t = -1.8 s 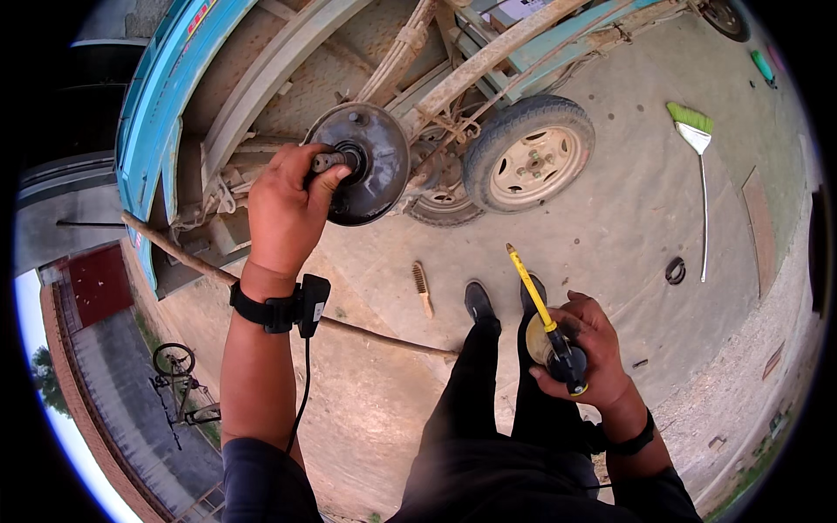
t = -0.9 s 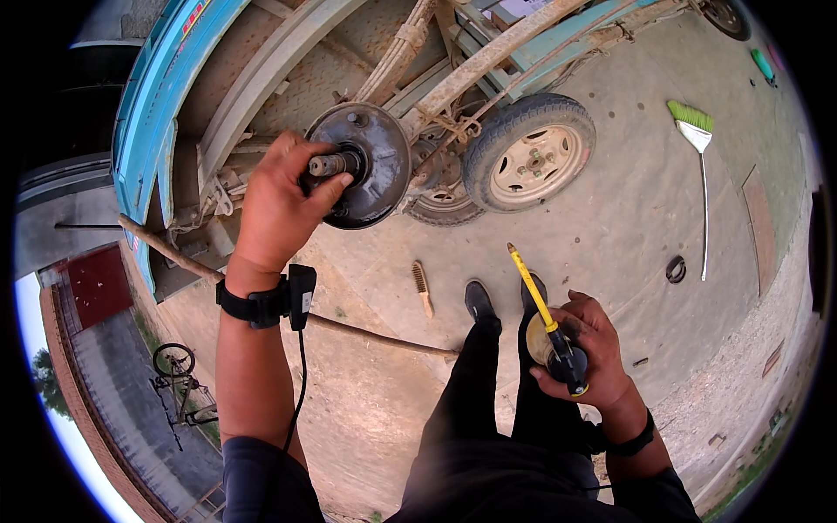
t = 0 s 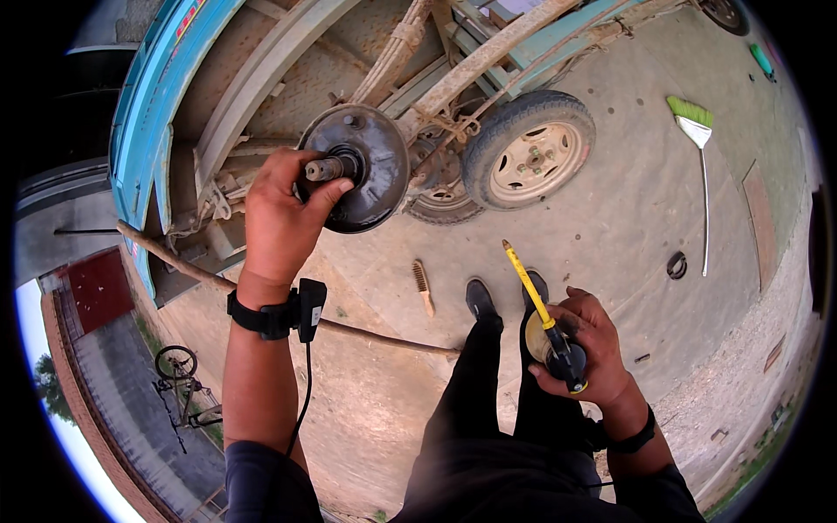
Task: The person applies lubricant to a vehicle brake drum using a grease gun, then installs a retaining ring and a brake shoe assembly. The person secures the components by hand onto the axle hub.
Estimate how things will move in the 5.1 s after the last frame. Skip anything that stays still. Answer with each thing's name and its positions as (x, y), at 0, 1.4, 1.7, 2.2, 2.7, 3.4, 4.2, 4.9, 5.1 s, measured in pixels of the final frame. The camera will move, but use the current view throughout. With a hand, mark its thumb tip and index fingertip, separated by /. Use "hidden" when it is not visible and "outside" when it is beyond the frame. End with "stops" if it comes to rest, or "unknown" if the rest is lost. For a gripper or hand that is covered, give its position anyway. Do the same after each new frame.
small black ring: (343, 167) (343, 168) (345, 167) (343, 169) (339, 168) (300, 172) (320, 172) (337, 172) (337, 171)
left hand: (345, 184)/(320, 160) (342, 185)/(325, 158) (336, 185)/(329, 153) (334, 188)/(328, 155) (337, 184)/(323, 154) (313, 194)/(289, 146) (334, 193)/(314, 159) (337, 189)/(321, 159) (339, 189)/(322, 160)
right hand: (532, 367)/(539, 315) (528, 365)/(534, 312) (530, 365)/(536, 310) (529, 362)/(537, 306) (526, 366)/(532, 310) (530, 367)/(538, 308) (532, 364)/(540, 305) (531, 358)/(541, 297) (529, 355)/(538, 292)

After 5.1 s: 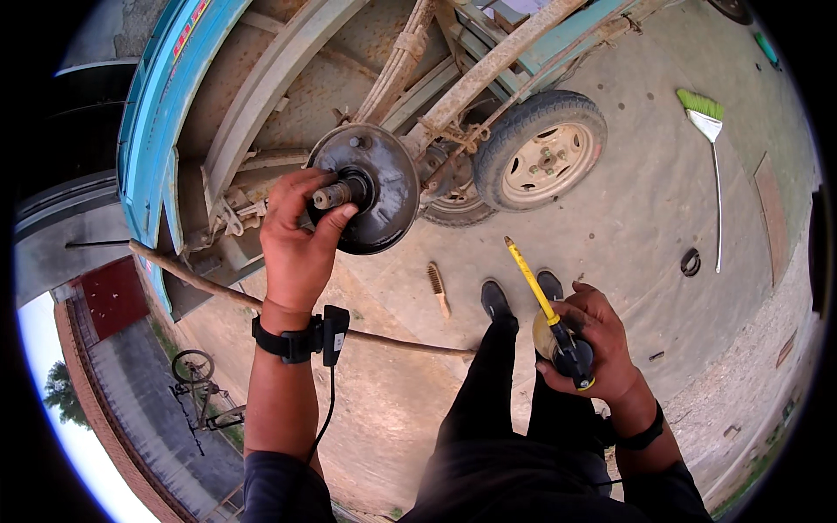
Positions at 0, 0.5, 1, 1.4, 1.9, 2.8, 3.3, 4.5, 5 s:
oil can with yellow spout: (562, 339) (565, 332) (577, 320) (580, 315) (550, 344) (429, 397) (412, 423) (416, 367) (431, 347)
small thin metal strip: hidden hidden hidden hidden hidden (432, 395) (417, 421) (416, 368) hidden
left hand: (349, 209)/(331, 181) (344, 208)/(327, 181) (336, 211)/(317, 184) (335, 216)/(316, 189) (332, 221)/(303, 192) (462, 413)/(440, 397) (434, 427)/(426, 423) (422, 372)/(418, 373) (440, 353)/(435, 355)
right hand: (541, 367)/(550, 308) (542, 360)/(549, 305) (554, 355)/(563, 298) (555, 350)/(564, 292) (531, 371)/(531, 316) (455, 384)/(423, 373) (441, 414)/(404, 404) (474, 238)/(465, 196) (507, 273)/(513, 234)

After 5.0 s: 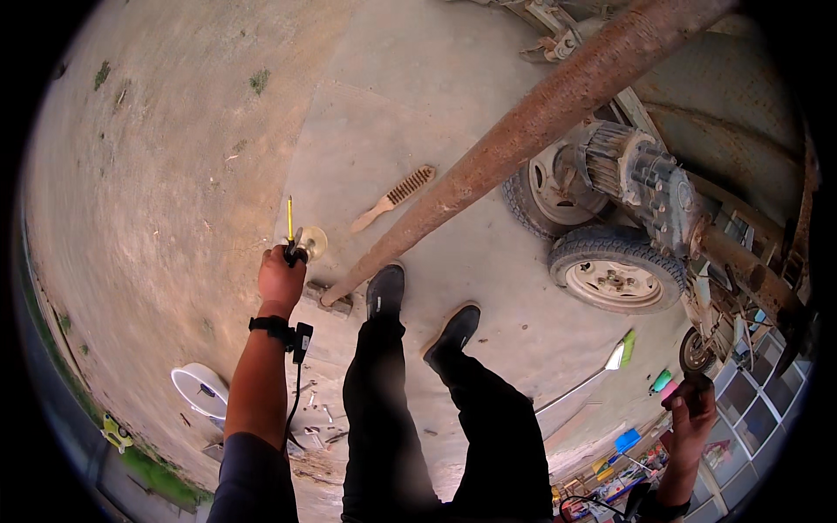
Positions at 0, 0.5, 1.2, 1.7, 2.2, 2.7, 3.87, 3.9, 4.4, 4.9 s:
oil can with yellow spout: (303, 245) (322, 231) stops
small thin metal strip: hidden hidden hidden (752, 423) (803, 339) hidden hidden hidden hidden hidden
left hand: (299, 260)/(287, 253) (293, 269)/(278, 252) (527, 438)/(549, 407) (745, 400)/(765, 373) unknown
right hand: (675, 399)/(688, 374) (645, 416)/(664, 385) (774, 364)/(790, 347) (780, 346)/(785, 338) (778, 373)/(790, 349) unknown

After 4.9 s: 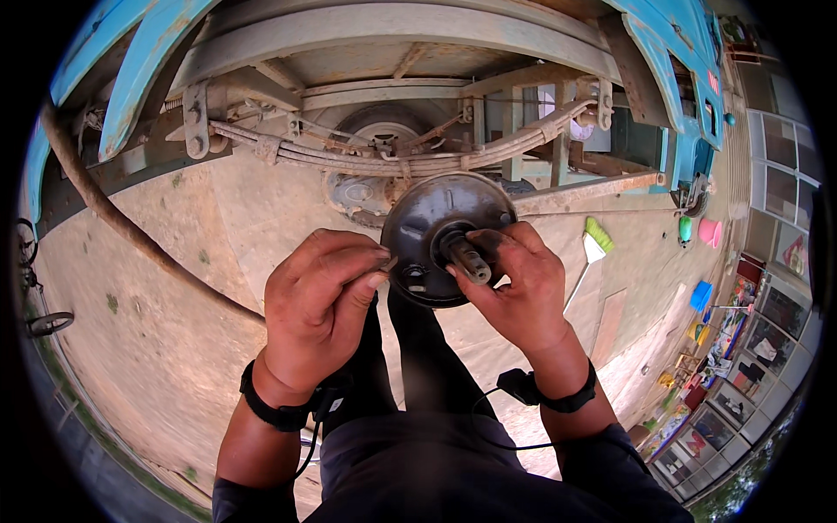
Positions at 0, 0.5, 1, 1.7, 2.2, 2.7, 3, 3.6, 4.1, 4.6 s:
small thin metal strip: (388, 264) (449, 262) (451, 262) (407, 250) (376, 241) (408, 246) (429, 250) hidden hidden hidden
left hand: (382, 272)/(382, 256) (432, 262)/(448, 248) (434, 268)/(448, 252) (425, 273)/(449, 259) (362, 257)/(368, 237) (395, 247)/(398, 232) (412, 260)/(416, 244) (432, 267)/(444, 248) (435, 266)/(446, 249) (430, 257)/(440, 242)

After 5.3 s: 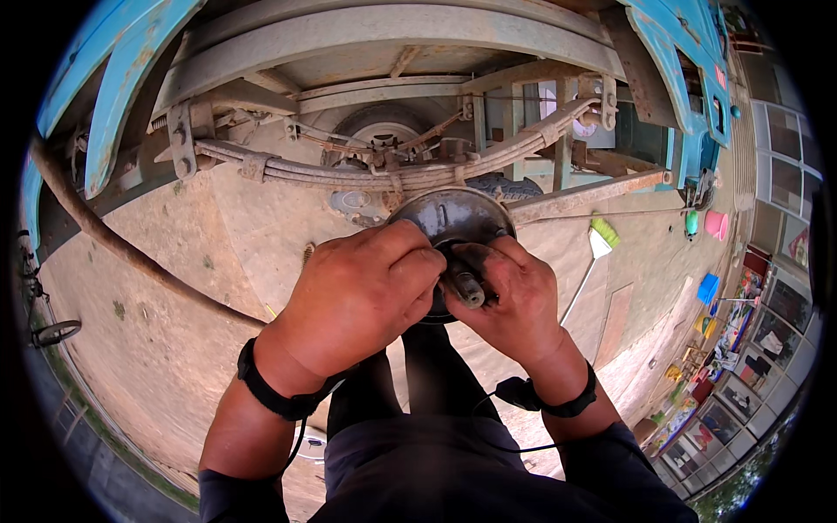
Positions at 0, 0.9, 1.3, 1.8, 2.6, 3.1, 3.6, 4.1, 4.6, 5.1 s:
small thin metal strip: hidden hidden hidden (396, 256) (390, 262) (400, 269) (453, 284) hidden hidden hidden
left hand: (414, 287)/(428, 270) (420, 287)/(440, 273) (416, 284)/(433, 266) (374, 268)/(373, 253) (374, 277)/(367, 255) (382, 278)/(390, 260) (435, 290)/(451, 276) (427, 286)/(445, 268) (423, 281)/(432, 266) (418, 294)/(420, 279)

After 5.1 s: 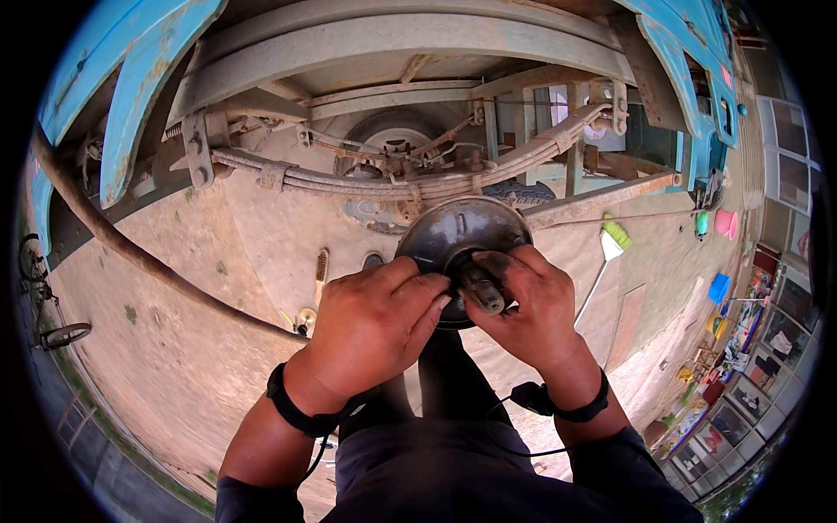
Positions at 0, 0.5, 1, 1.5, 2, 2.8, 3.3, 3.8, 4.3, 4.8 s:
small black ring: (472, 275) (472, 274) (472, 274) (478, 277) (476, 276) (473, 275) (475, 278) (474, 277) (470, 278) (484, 296)
small thin metal strip: hidden hidden hidden hidden hidden hidden hidden hidden (435, 270) (411, 277)
left hand: (438, 301)/(440, 286) (433, 298)/(432, 284) (438, 298)/(440, 283) (458, 293)/(456, 282) (458, 294)/(458, 284) (454, 296)/(452, 286) (458, 305)/(461, 284) (445, 300)/(462, 281) (426, 279)/(428, 263) (406, 286)/(403, 270)
right hand: (471, 291)/(481, 259) (474, 292)/(486, 267) (472, 289)/(481, 262) (476, 288)/(481, 262) (474, 293)/(481, 261) (476, 293)/(483, 259) (475, 296)/(479, 262) (474, 294)/(479, 259) (473, 291)/(481, 261) (480, 306)/(493, 275)

